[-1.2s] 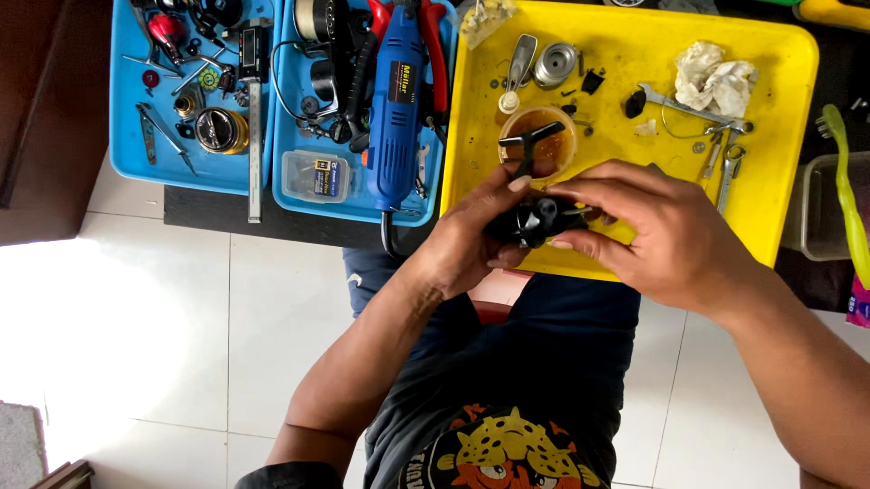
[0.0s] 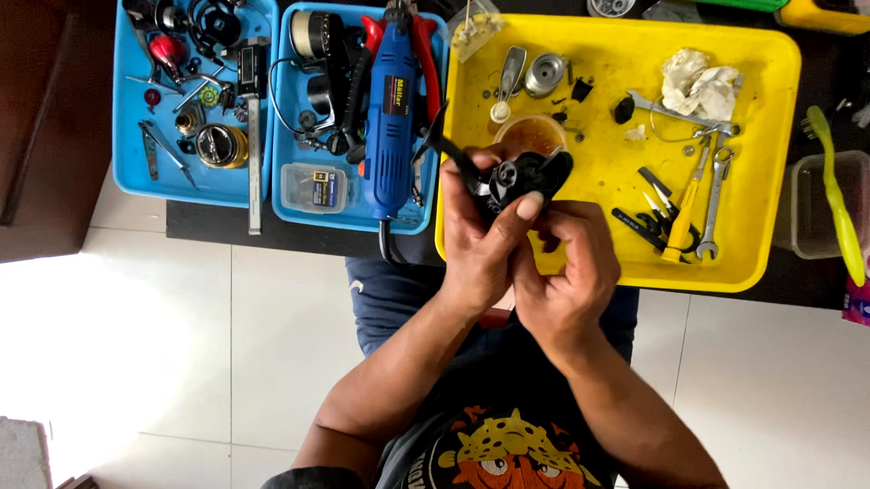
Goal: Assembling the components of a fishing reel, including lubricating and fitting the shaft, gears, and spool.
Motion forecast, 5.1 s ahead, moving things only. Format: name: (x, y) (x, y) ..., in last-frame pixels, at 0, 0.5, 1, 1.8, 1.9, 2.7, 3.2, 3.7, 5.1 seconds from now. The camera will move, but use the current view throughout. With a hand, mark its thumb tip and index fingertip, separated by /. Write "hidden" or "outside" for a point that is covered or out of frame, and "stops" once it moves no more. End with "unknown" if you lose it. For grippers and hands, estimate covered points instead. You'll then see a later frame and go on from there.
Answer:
black fishing reel body with shaft: (495, 187) (507, 208) (499, 213) (507, 225) (506, 222) (501, 216) (507, 225) (499, 233) (450, 193)
black reel rotor: (541, 177) (541, 216) (528, 225) (531, 238) (531, 231) (593, 217) (625, 242) (630, 242) (652, 159)
left hand: (536, 198)/(486, 157) (510, 194)/(515, 184) (495, 189)/(508, 175) (509, 200)/(509, 187) (504, 196)/(508, 183) (491, 179)/(496, 184) (494, 183)/(506, 192) (491, 202)/(504, 186) (445, 177)/(460, 155)
right hand: (512, 217)/(533, 220) (553, 252)/(556, 202) (535, 254)/(547, 215) (530, 250)/(520, 239) (530, 244)/(523, 219) (604, 254)/(608, 192) (655, 267)/(613, 212) (661, 269)/(616, 207) (651, 169)/(674, 142)

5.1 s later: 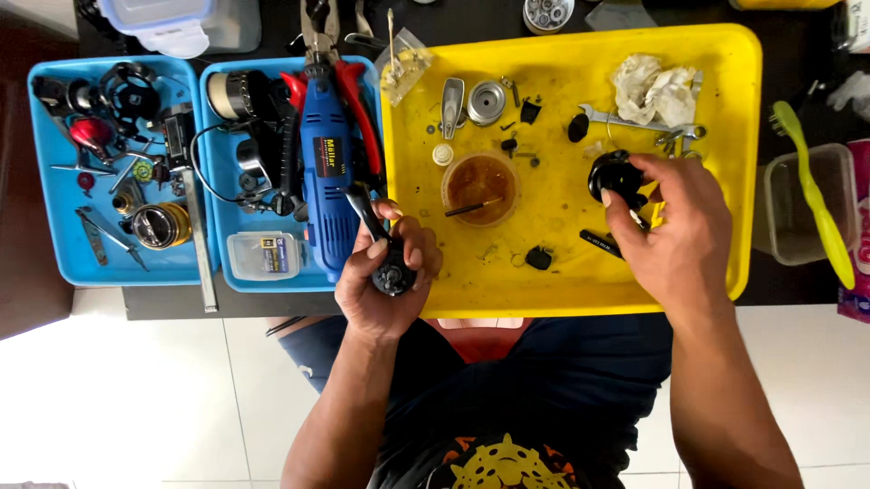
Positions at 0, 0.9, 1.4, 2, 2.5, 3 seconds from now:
black fishing reel body with shaft: (389, 262) (350, 270) (340, 276) (334, 280) stops
black reel rotor: (616, 179) (570, 183) stops
left hand: (381, 247)/(396, 218) (340, 254)/(349, 229) (333, 256)/(335, 233) (327, 259)/(331, 236) stops
right hand: (614, 193)/(635, 164) (505, 231)/(518, 213) (404, 225)/(404, 211) (391, 221)/(403, 220) (447, 211)/(431, 223) (441, 224)/(439, 230)

